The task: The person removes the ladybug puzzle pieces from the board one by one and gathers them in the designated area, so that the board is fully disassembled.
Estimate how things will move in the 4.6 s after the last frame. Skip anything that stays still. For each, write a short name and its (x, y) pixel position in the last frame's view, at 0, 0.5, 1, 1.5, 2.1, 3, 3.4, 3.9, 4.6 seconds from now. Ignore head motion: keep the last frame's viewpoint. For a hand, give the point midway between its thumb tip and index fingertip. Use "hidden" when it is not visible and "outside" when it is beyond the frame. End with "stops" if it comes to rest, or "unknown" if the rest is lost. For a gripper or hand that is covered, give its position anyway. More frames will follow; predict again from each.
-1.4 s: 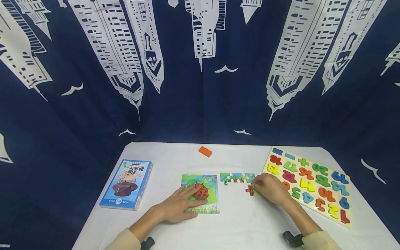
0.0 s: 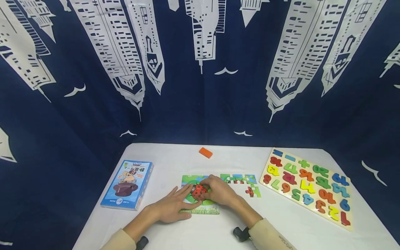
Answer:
red ladybug-body puzzle piece: (199, 192) (200, 192) (200, 192) (200, 192) (199, 193) (200, 191) (211, 191) (223, 190) (235, 190)
right hand: (204, 190) (204, 191) (204, 191) (204, 190) (203, 186) (207, 183) (215, 182) (226, 181) (237, 183)

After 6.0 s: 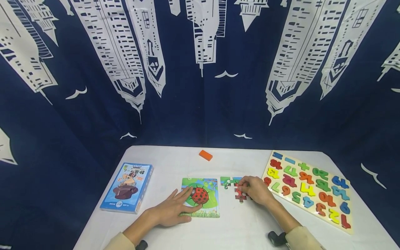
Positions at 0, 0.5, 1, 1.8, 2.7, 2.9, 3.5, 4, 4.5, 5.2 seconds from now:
right hand: (243, 188) (243, 188) (243, 188) (229, 189) (198, 195) (198, 195) (198, 194) (197, 192) stops

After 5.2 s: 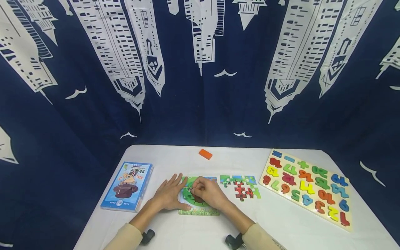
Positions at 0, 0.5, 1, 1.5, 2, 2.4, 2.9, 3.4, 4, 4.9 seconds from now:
green ladybug-head puzzle piece: (189, 193) (193, 193) (200, 192) (210, 191) (219, 191) (225, 192) (226, 192) (226, 191) (226, 192) hidden
right hand: (197, 189) (201, 189) (209, 188) (217, 186) (225, 187) (231, 188) (232, 188) (232, 189) (232, 188) (223, 198)

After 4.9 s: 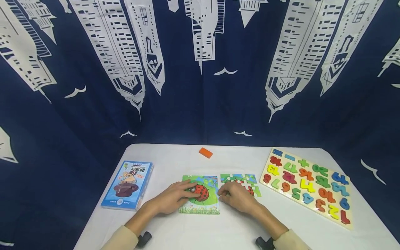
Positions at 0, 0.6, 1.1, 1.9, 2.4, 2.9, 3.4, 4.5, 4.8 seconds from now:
green and white corner puzzle piece: (213, 207) (213, 207) (213, 207) (214, 205) (230, 202) (252, 201) (260, 202) stops
right hand: (223, 196) (216, 200) (215, 198) (217, 197) (234, 195) (255, 195) (263, 196) stops

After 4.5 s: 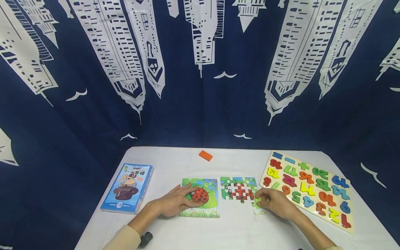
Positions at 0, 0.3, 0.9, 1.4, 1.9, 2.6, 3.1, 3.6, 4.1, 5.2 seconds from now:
right hand: (260, 201) (261, 202) (261, 201) (260, 199) (235, 194) (206, 204) (203, 205) stops

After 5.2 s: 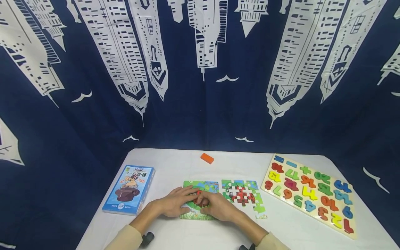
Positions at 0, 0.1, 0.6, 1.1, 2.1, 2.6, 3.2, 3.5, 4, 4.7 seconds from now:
green and white edge puzzle piece: (199, 210) (200, 209) (218, 206) (235, 208) (242, 210) (242, 211) (243, 213) (244, 212) (243, 212) hidden
right hand: (203, 208) (204, 207) (220, 202) (237, 206) (246, 209) (246, 209) (246, 210) (246, 210) (247, 210) (223, 207)

